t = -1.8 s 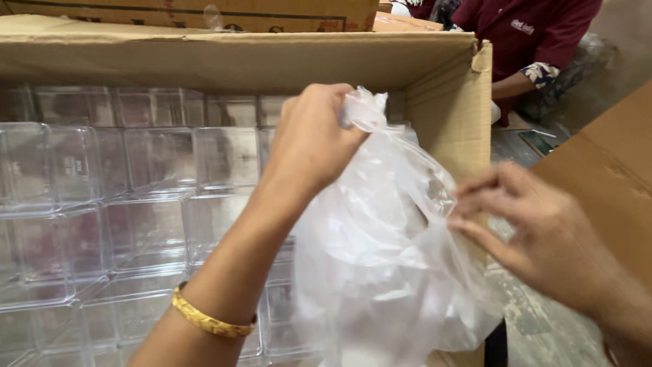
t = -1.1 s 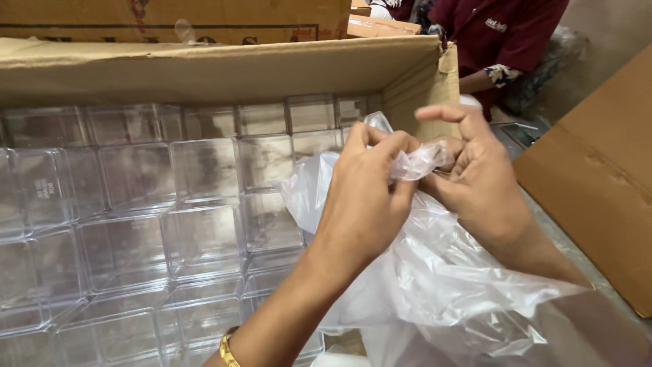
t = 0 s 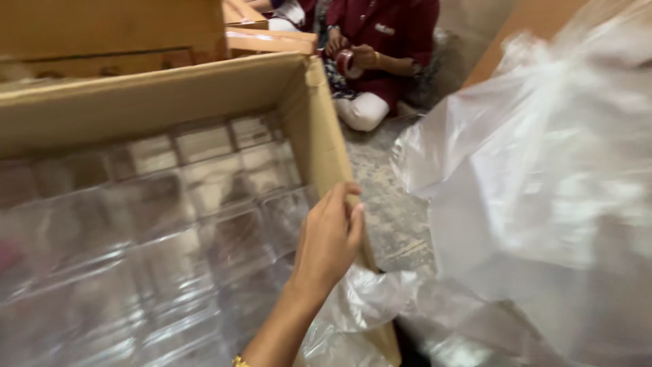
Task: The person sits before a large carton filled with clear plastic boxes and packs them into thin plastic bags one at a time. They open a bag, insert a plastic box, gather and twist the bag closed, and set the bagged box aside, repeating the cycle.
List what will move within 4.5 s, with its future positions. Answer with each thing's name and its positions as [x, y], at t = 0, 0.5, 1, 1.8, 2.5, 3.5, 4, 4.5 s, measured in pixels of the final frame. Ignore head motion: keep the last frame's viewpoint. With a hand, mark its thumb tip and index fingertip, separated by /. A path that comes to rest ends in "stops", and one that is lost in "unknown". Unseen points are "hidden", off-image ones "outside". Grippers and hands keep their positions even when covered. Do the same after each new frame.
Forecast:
bunch of bagged plastic boxes: [540, 194] [411, 187] [391, 186] [395, 161] stops
bagged plastic box: [341, 336] [341, 336] [341, 336] [341, 336] [343, 308] [416, 180] [380, 202] [380, 202]
left hand: [362, 206]/[357, 192] [296, 294]/[297, 289] [348, 285]/[341, 286] [229, 228]/[226, 220] [194, 221]/[196, 218] [194, 224]/[203, 204] [198, 230]/[202, 209] [216, 210]/[220, 200]
right hand: [552, 85]/[544, 78] [432, 149]/[434, 152] [404, 165]/[405, 158] [403, 183]/[406, 156] [374, 311]/[369, 310] [435, 161]/[432, 164] [406, 134]/[407, 128] [259, 240]/[255, 231]

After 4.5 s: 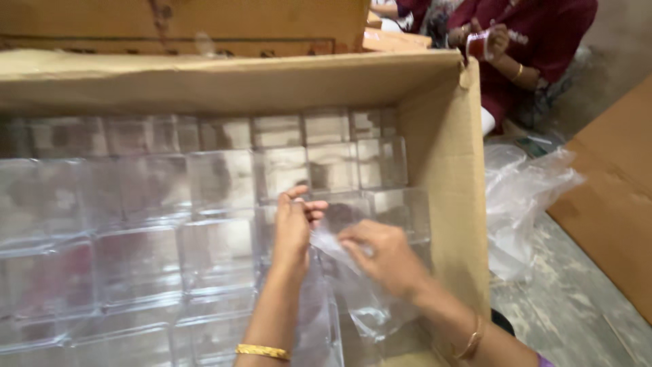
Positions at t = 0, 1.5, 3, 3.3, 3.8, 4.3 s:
thin plastic bag: [351, 285] [407, 262] [397, 253] [406, 279] [403, 267] [403, 267]
clear plastic box: [397, 216] [393, 210] [400, 283] [407, 301] [401, 285] [401, 285]
left hand: [300, 197]/[306, 186] [359, 200]/[369, 183] [373, 171]/[372, 177] [368, 179]/[378, 174] [367, 186]/[374, 188] [367, 186]/[374, 188]
right hand: [343, 243]/[340, 231] [429, 218]/[407, 182] [405, 250]/[400, 248] [409, 281]/[412, 291] [405, 354]/[406, 354] [405, 360]/outside

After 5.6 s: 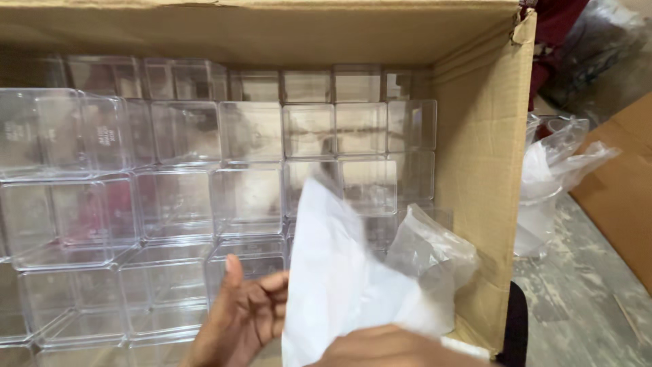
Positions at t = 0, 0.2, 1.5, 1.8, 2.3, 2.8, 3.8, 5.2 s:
bundle of white plastic bags: [341, 280] [347, 299] [339, 313] [337, 307] [337, 320] [333, 327] [259, 304] [250, 274]
thin plastic bag: hidden hidden hidden hidden [340, 257] [328, 275] [355, 262] [422, 224]
clear plastic box: [369, 187] [369, 187] [369, 187] [369, 187] [369, 187] [369, 187] [369, 187] [427, 246]
left hand: [237, 258]/[320, 278] [297, 273]/[306, 279] [291, 269]/[300, 263] [283, 256]/[273, 266] [300, 267]/[305, 281] [264, 275]/[288, 295] [250, 174]/[261, 182] [307, 168]/[317, 167]
right hand: outside/[334, 352] outside/[320, 356] [351, 273]/[346, 285] [359, 259]/[348, 255] [371, 231]/[357, 226] [388, 261]/[386, 280] [330, 185]/[329, 163] [413, 200]/[415, 189]

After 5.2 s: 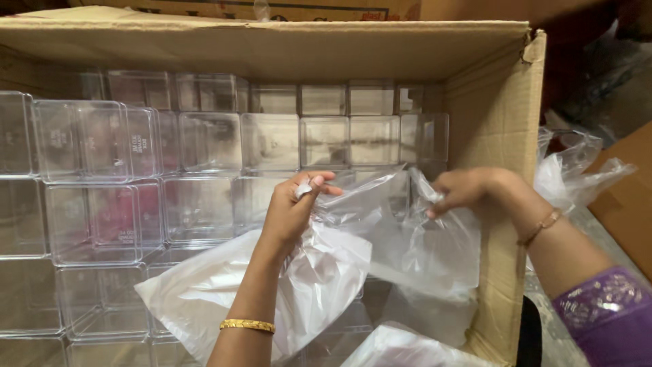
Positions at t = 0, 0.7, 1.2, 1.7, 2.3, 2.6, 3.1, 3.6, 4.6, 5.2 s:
bundle of white plastic bags: [260, 285] [257, 290] [257, 289] [258, 295] [227, 258] [215, 246] [269, 259] [268, 262] [318, 246] [329, 262]
thin plastic bag: [440, 240] [418, 243] [418, 243] [418, 243] [418, 243] [418, 243] [418, 243] [418, 243] hidden hidden
clear plastic box: [444, 263] [406, 277] [406, 277] [406, 277] [406, 277] [406, 277] [406, 277] [406, 277] hidden hidden
thin plastic bag: [367, 214] [378, 229] [368, 231] [356, 223] [329, 167] [284, 140] [392, 177] [410, 190] [434, 269] [434, 269]
left hand: [321, 178]/[331, 177] [322, 185]/[327, 178] [316, 183]/[321, 170] [318, 183]/[327, 187] [250, 135]/[241, 123] [236, 133]/[244, 105] [316, 131]/[327, 141] [344, 146]/[325, 151] [343, 139]/[364, 149] [355, 141]/[347, 149]
right hand: [429, 214]/[431, 202] [361, 169]/[354, 167] [353, 177]/[344, 170] [348, 171]/[336, 172] [320, 108]/[314, 106] [303, 122]/[296, 133] [390, 141]/[380, 141] [408, 142]/[385, 148] [387, 173]/[382, 158] [397, 157]/[383, 156]

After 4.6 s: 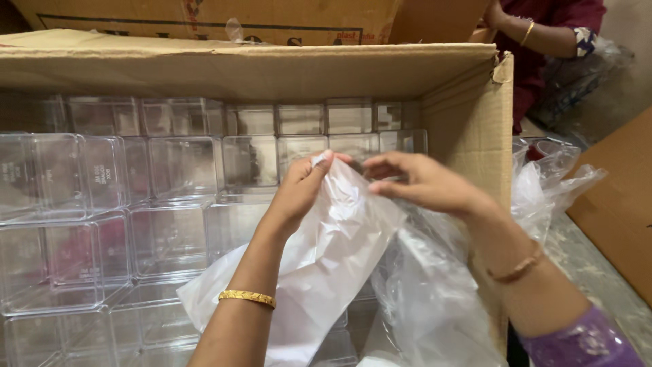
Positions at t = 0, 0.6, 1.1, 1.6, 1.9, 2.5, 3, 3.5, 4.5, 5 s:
bundle of white plastic bags: [311, 265] [323, 280] [324, 279] [310, 256] [314, 252] [318, 251] [323, 258] [323, 267] [257, 262] [328, 262]
thin plastic bag: hidden [353, 208] [368, 214] [364, 195] [365, 199] [371, 193] [354, 191] [359, 203] [355, 256] [448, 268]
clear plastic box: hidden hidden hidden hidden [352, 160] [363, 164] [361, 162] [365, 179] [365, 289] [458, 302]
left hand: [329, 156]/[351, 165] [341, 157]/[334, 165] [339, 159]/[354, 171] [328, 145]/[325, 126] [322, 154]/[331, 127] [331, 137]/[335, 131] [324, 141]/[324, 141] [329, 149]/[335, 149] [367, 157]/[359, 157] [317, 156]/[334, 164]
right hand: [375, 188]/[368, 173] [383, 170]/[369, 170] [406, 158]/[398, 173] [385, 135]/[379, 124] [386, 152]/[377, 129] [403, 143]/[391, 134] [400, 140]/[390, 129] [399, 156]/[390, 160] [373, 232]/[340, 233] [455, 268]/[441, 251]

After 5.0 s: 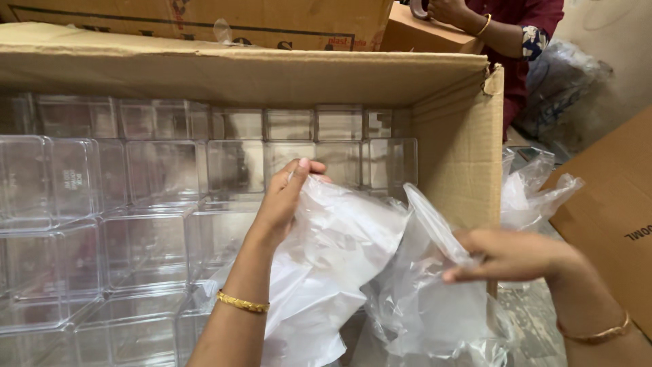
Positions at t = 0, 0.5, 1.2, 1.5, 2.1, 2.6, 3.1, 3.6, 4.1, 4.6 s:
bundle of white plastic bags: [316, 270] [314, 271] [310, 283] [291, 274] [286, 260] [281, 255] [282, 259] [282, 259] [279, 266] [283, 273]
thin plastic bag: [438, 280] [395, 276] stops
clear plastic box: [446, 311] [423, 315] stops
thin plastic bag: hidden hidden [336, 217] [327, 214] [282, 197] [323, 118] [335, 114] [338, 125] [326, 197] [331, 225]
left hand: [306, 162]/[322, 171] [319, 177]/[323, 172] [325, 177]/[332, 179] [276, 152]/[278, 164] [268, 160]/[259, 149] [260, 142]/[267, 124] [262, 149]/[276, 143] [266, 151]/[276, 163] [279, 139]/[284, 158] [309, 158]/[316, 172]
right hand: [442, 277]/[428, 258] [365, 192]/[362, 191] [376, 165]/[369, 161] [392, 145]/[391, 169] [328, 163]/[304, 140] [328, 141]/[324, 124] [326, 148]/[323, 144] [319, 154]/[315, 153] [342, 143]/[316, 151] [361, 205]/[353, 227]

